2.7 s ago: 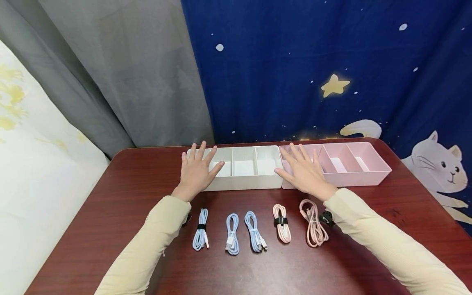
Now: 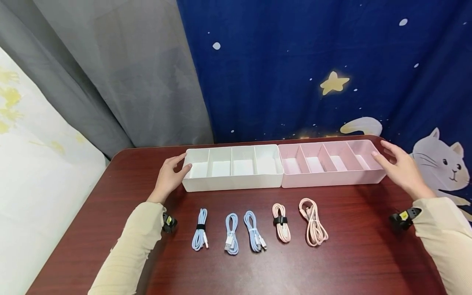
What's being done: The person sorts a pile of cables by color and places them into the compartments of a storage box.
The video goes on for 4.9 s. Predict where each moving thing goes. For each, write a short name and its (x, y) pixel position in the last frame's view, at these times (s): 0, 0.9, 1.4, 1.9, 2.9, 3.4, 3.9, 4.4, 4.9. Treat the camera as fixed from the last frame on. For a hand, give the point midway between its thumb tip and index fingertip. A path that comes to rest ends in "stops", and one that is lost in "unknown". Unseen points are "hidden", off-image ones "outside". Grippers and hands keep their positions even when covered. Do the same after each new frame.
white four-compartment storage box: (232, 168) (232, 168) (232, 168) (233, 168) (217, 171) (209, 172) (201, 174) stops
pink four-compartment storage box: (332, 163) (333, 163) (333, 163) (333, 163) (318, 165) (310, 166) (303, 167) stops
left hand: (182, 160) (180, 163) (181, 163) (181, 164) (164, 168) (156, 170) (148, 172) stops
right hand: (376, 147) (380, 155) (379, 157) (377, 157) (362, 158) (356, 160) (348, 161) stops

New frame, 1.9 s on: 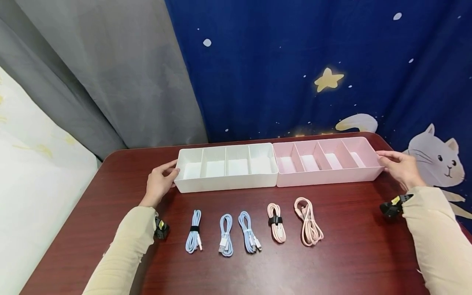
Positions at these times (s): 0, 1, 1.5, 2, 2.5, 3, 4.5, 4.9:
white four-compartment storage box: (226, 168) (210, 171) (202, 173) (194, 175) stops
pink four-compartment storage box: (327, 161) (313, 163) (305, 165) (298, 166) stops
left hand: (173, 165) (156, 169) (148, 171) (140, 173) stops
right hand: (372, 155) (357, 156) (352, 157) (343, 159) (343, 160) (344, 160) (335, 187) (320, 197)

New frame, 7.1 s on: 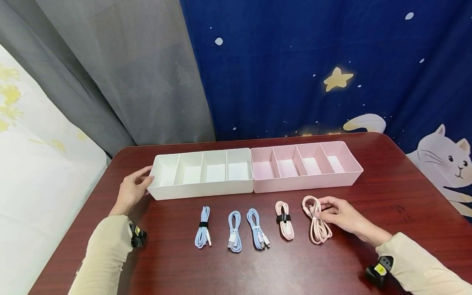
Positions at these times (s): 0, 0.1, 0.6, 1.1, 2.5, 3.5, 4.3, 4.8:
loosely coiled pink cable: (317, 220) (317, 220) (317, 219) (317, 219) (317, 219) (317, 215) (317, 204) (315, 186)
right hand: (312, 209) (312, 210) (312, 210) (313, 209) (313, 209) (312, 205) (311, 192) (310, 175)

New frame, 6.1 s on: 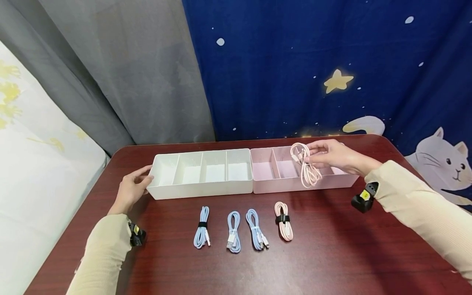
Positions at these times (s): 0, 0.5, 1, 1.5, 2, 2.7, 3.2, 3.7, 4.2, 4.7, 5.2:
loosely coiled pink cable: (306, 166) (300, 161) (300, 156) (299, 152) (295, 158) (288, 163) (287, 163) (287, 165) stops
right hand: (301, 155) (297, 152) (297, 147) (297, 144) (293, 148) (285, 154) (283, 155) (281, 156) (281, 157) (283, 152) (277, 158)

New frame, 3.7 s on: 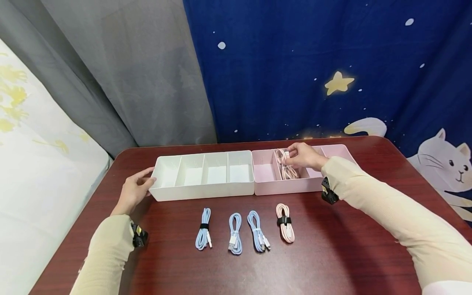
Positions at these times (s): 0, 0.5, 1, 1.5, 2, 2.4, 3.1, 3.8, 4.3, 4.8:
right hand: (282, 157) (282, 158) (284, 154) (278, 160) (278, 169) (279, 179) (279, 196) (285, 205) (287, 212) (283, 212)

